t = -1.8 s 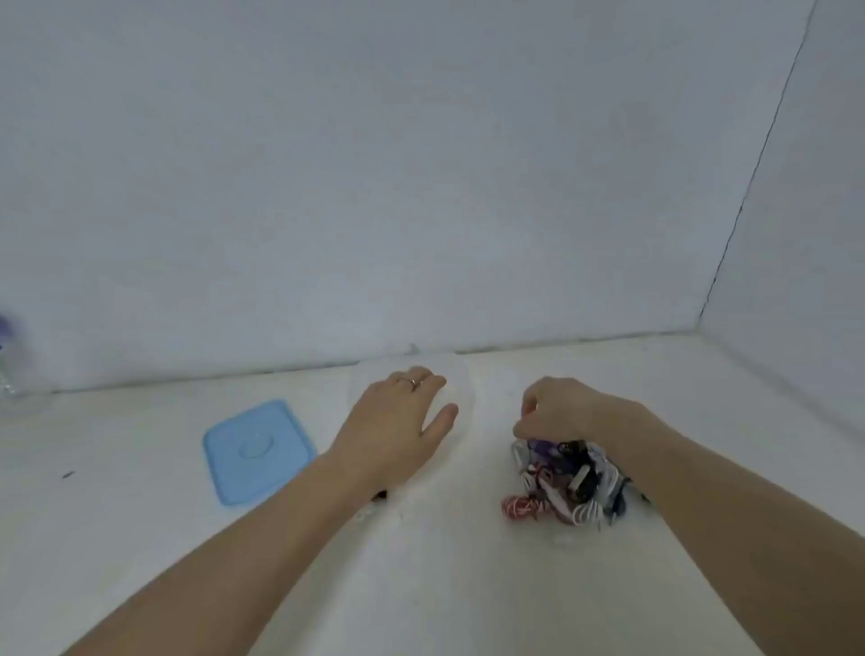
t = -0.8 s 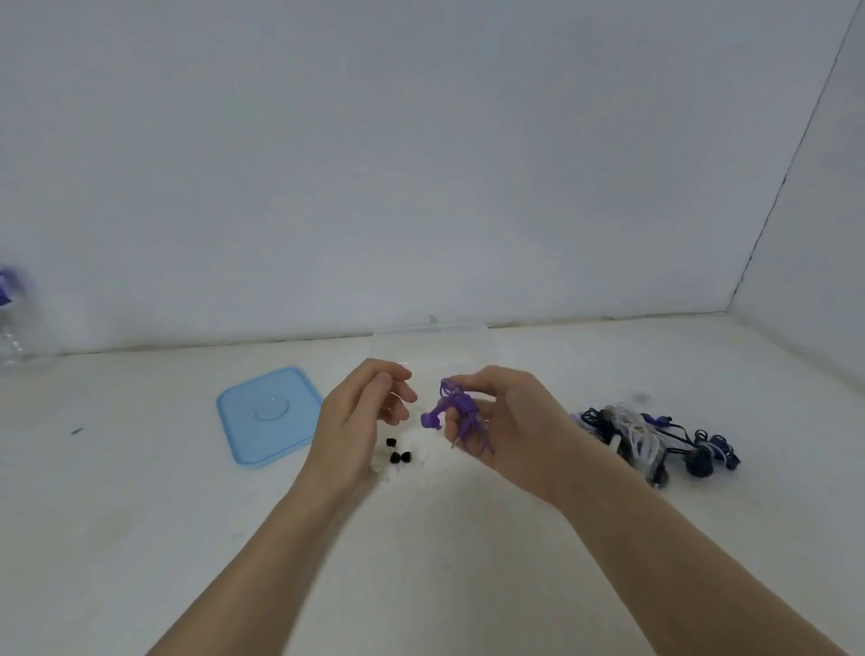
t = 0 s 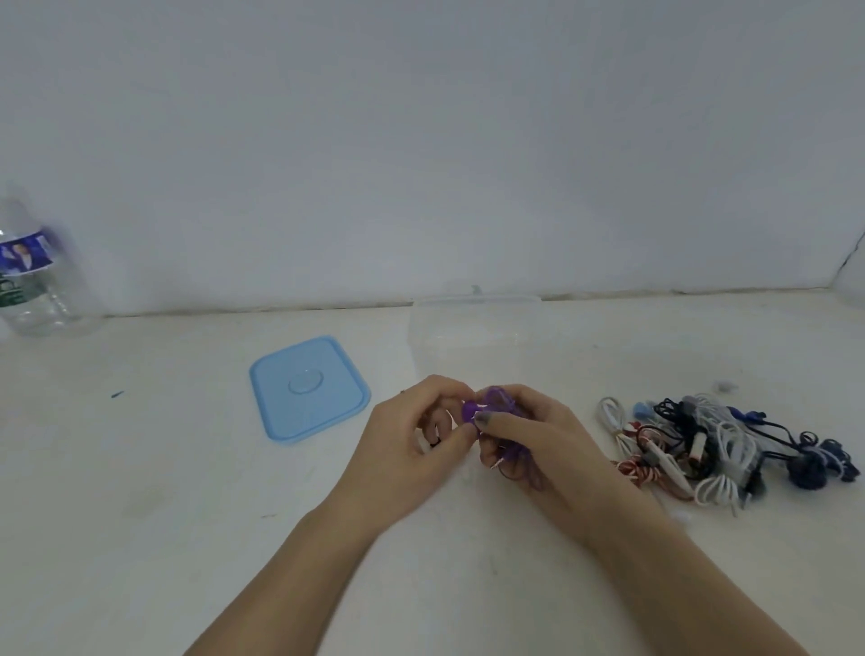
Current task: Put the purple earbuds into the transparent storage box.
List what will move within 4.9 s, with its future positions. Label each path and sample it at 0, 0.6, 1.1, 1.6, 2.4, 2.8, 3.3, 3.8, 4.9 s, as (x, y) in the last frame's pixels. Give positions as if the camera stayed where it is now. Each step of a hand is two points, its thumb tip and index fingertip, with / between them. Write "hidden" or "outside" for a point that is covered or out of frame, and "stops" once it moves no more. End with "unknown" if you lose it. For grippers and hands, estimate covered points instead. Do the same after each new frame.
purple earbuds: (500, 419) (511, 423) (515, 425) (511, 421) (505, 425) (504, 428) (506, 425) (512, 428) (518, 438)
left hand: (470, 423)/(477, 403) (454, 451)/(463, 441) (457, 426)/(458, 432) (463, 428)/(467, 426) (465, 421)/(465, 419) (463, 425)/(465, 418) (456, 424)/(467, 416) (468, 418)/(477, 412) (469, 418)/(472, 408)
right hand: (478, 419)/(472, 404) (491, 414)/(481, 391) (489, 407)/(485, 403) (489, 403)/(480, 397) (484, 411)/(466, 404) (476, 415)/(476, 412) (478, 413)/(476, 408) (480, 409)/(487, 407) (481, 413)/(488, 420)

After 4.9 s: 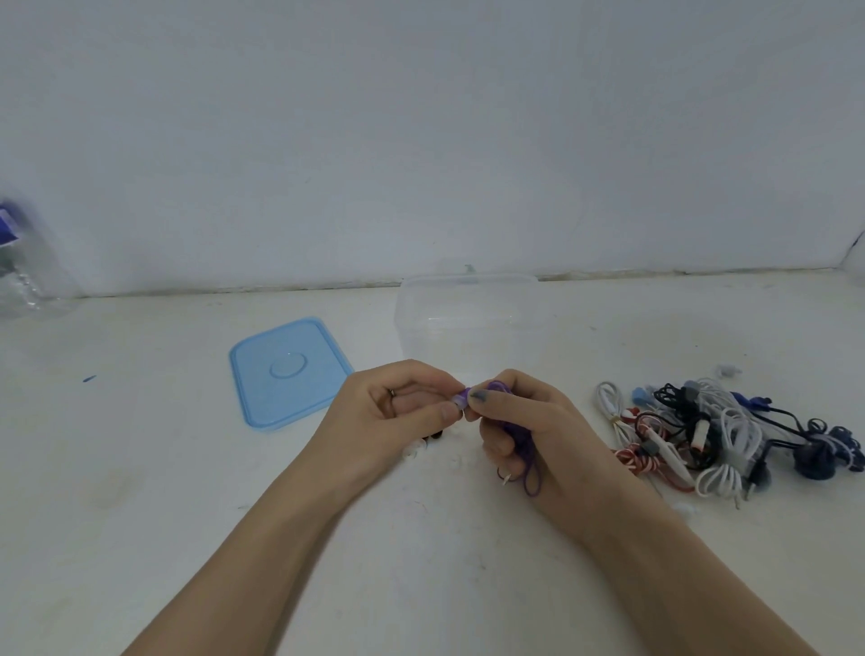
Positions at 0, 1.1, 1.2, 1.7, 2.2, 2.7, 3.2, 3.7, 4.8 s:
translucent white ear tip: (459, 402) (455, 389) (454, 389) (463, 384) hidden hidden hidden hidden hidden
left hand: (458, 405)/(460, 394) (445, 381)/(448, 374) (442, 381)/(447, 379) (450, 404)/(463, 381) (445, 384)/(454, 395) (446, 429)/(453, 420) (443, 413)/(450, 406) (453, 402)/(452, 406) (453, 407)/(463, 402)
right hand: (470, 400)/(478, 407) (467, 397)/(445, 404) (465, 400)/(446, 403) (473, 397)/(462, 378) (465, 408)/(459, 393) (473, 393)/(468, 387) (480, 392)/(475, 390) (477, 388)/(468, 389) (475, 389)/(473, 396)

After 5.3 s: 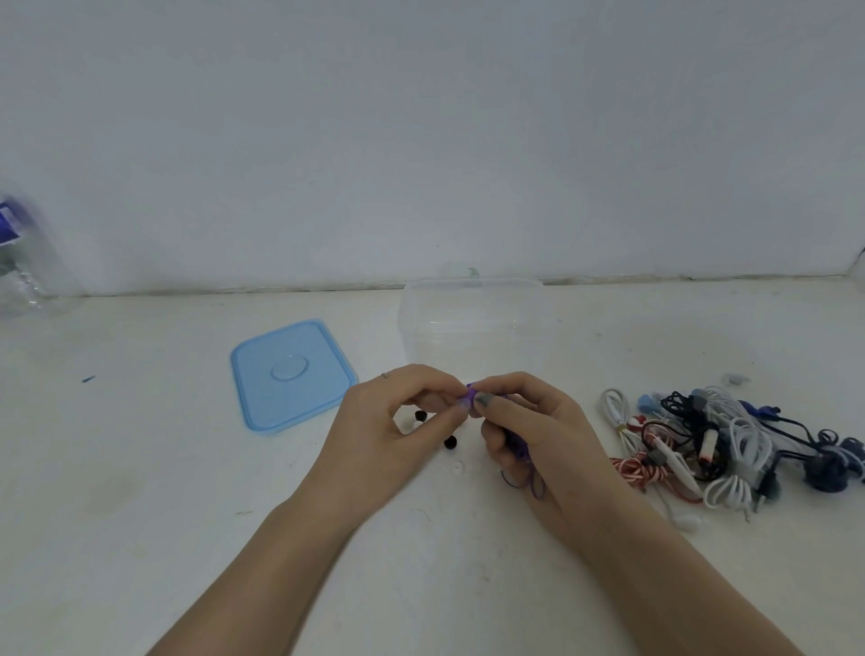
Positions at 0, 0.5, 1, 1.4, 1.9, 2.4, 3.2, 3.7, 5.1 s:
purple earbuds: (511, 437) (515, 438) (512, 440) (504, 441) (498, 445) (507, 446) (504, 440) (500, 433) (503, 411)
translucent white ear tip: (465, 403) (465, 407) (466, 409) (464, 407) (460, 399) (468, 398) (462, 396) (460, 398) (460, 382)
left hand: (462, 407)/(467, 397) (459, 416)/(466, 406) (458, 418)/(468, 405) (458, 416)/(463, 405) (459, 402)/(456, 405) (457, 400)/(467, 393) (453, 397)/(460, 387) (446, 395)/(451, 394) (411, 333)/(431, 328)
right hand: (475, 404)/(470, 402) (479, 408)/(476, 407) (477, 389)/(484, 415) (469, 390)/(471, 416) (468, 391)/(472, 419) (472, 388)/(474, 415) (468, 389)/(472, 416) (464, 387)/(460, 404) (470, 374)/(453, 371)

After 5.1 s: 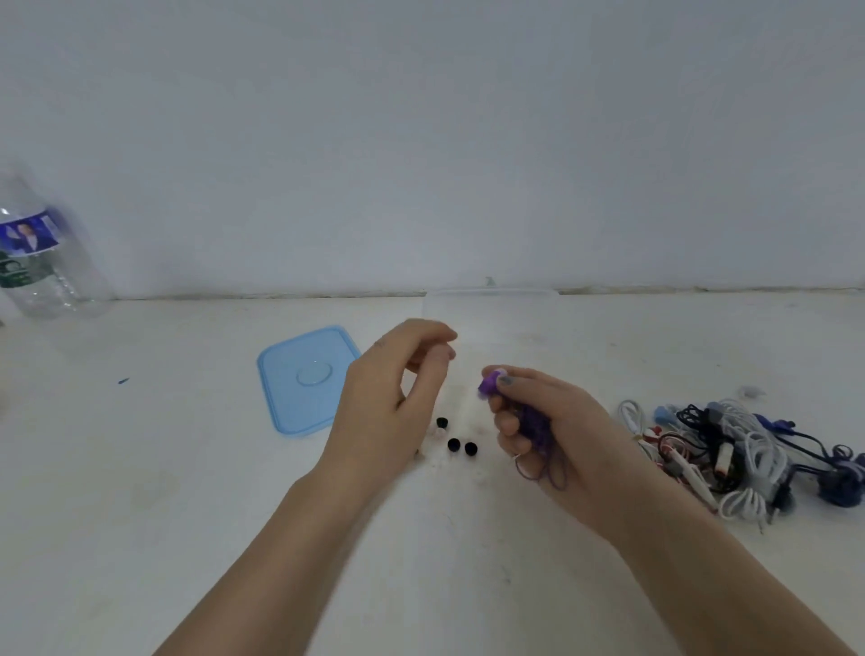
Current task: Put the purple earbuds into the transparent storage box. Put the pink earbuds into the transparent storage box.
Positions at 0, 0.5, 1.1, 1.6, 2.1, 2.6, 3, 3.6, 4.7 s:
purple earbuds: (527, 423) (485, 318) (461, 341) stops
pinkish red-and-white earbuds: (674, 461) (674, 461) (674, 461) (683, 518) (656, 446) (577, 423) (543, 404) (531, 465) (557, 496)
left hand: (438, 346)/(456, 341) (425, 320)/(422, 314) (453, 285)/(444, 282) (551, 428)/(555, 423) (554, 420)/(578, 407) (554, 406)/(552, 409) (506, 403)/(509, 396) (505, 411)/(514, 407) (473, 475)/(482, 472)
right hand: (493, 385)/(476, 382) (471, 301)/(471, 302) (522, 269)/(513, 274) (680, 501)/(622, 472) (598, 379)/(580, 357) (568, 365)/(549, 352) (538, 390)/(536, 373) (513, 383)/(499, 406) (512, 422)/(498, 414)

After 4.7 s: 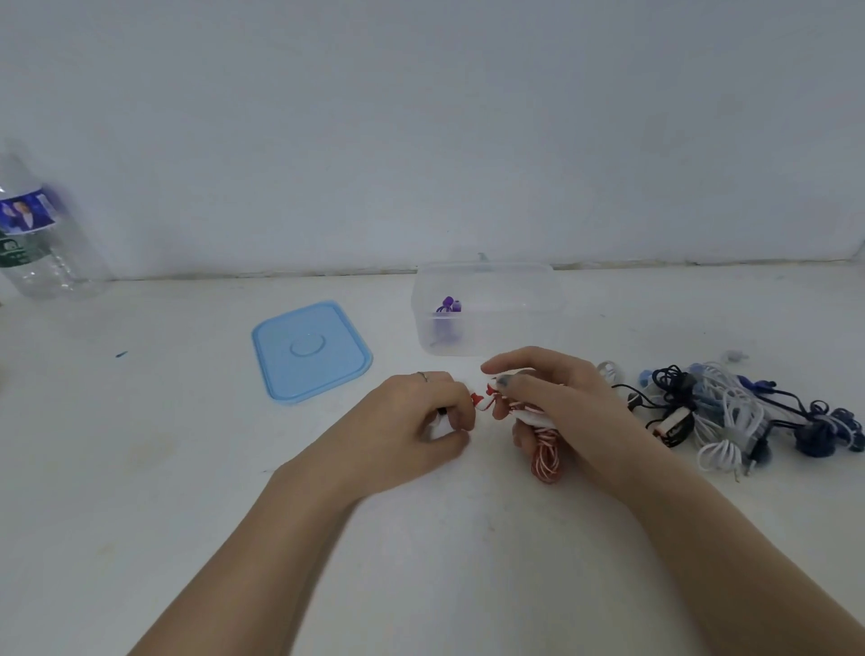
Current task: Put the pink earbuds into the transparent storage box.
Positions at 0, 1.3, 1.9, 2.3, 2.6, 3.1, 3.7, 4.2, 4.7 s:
white ear tip: hidden (472, 386) (474, 386) (477, 380) (476, 378) (470, 382) (476, 383) (483, 372) (483, 372)
left hand: (460, 434)/(469, 430) (475, 394)/(468, 387) (468, 399)/(473, 386) (475, 382)/(480, 375) (474, 379)/(479, 376) (471, 387)/(472, 381) (479, 387)/(469, 380) (478, 377)/(481, 376) (480, 378)/(473, 380)
right hand: (498, 380)/(484, 373) (487, 376)/(487, 376) (487, 377)/(483, 376) (488, 373)/(483, 378) (486, 376)/(489, 379) (481, 382)/(481, 390) (488, 379)/(488, 390) (487, 368)/(489, 384) (486, 366)/(483, 384)

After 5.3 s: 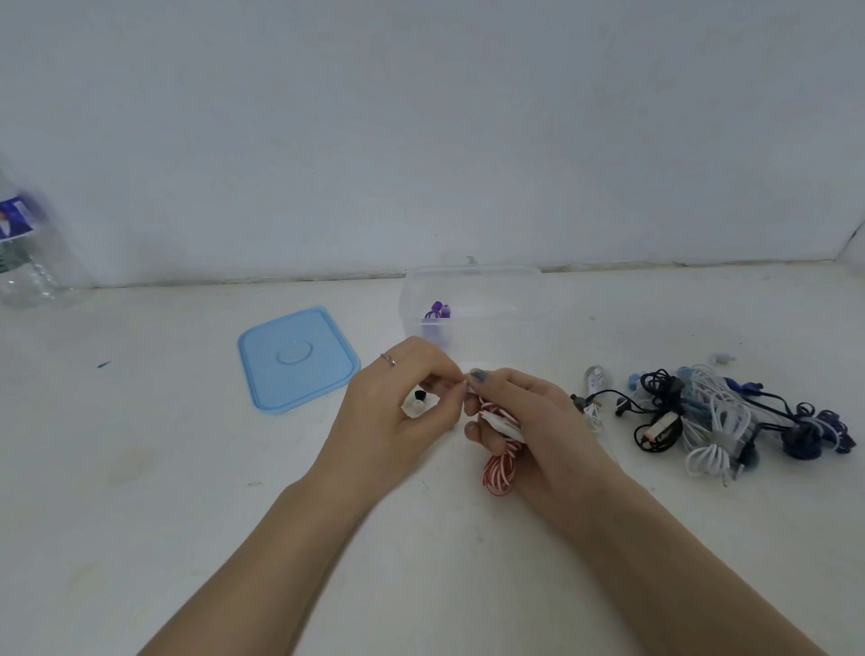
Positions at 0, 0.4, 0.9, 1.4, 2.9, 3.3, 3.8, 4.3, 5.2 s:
pinkish red-and-white earbuds: (501, 436) (499, 427) (492, 412) (502, 412) (504, 421) stops
white ear tip: (468, 383) (454, 378) (438, 373) (452, 390) (473, 436) (472, 437) stops
white ear tip: hidden hidden hidden hidden hidden (448, 413) (452, 405) (454, 398) (449, 392)
left hand: (455, 383)/(454, 383) (446, 379)/(448, 380) (431, 374)/(436, 372) (447, 392)/(466, 378) (427, 421)/(432, 420) (443, 416)/(441, 413) (452, 415)/(442, 407) (452, 403)/(457, 396) (453, 394)/(442, 389)
right hand: (469, 376)/(471, 402) (480, 370)/(449, 385) (488, 387)/(469, 369) (490, 382)/(479, 367) (471, 392)/(472, 383) (465, 392)/(468, 388) (459, 397)/(464, 392) stops

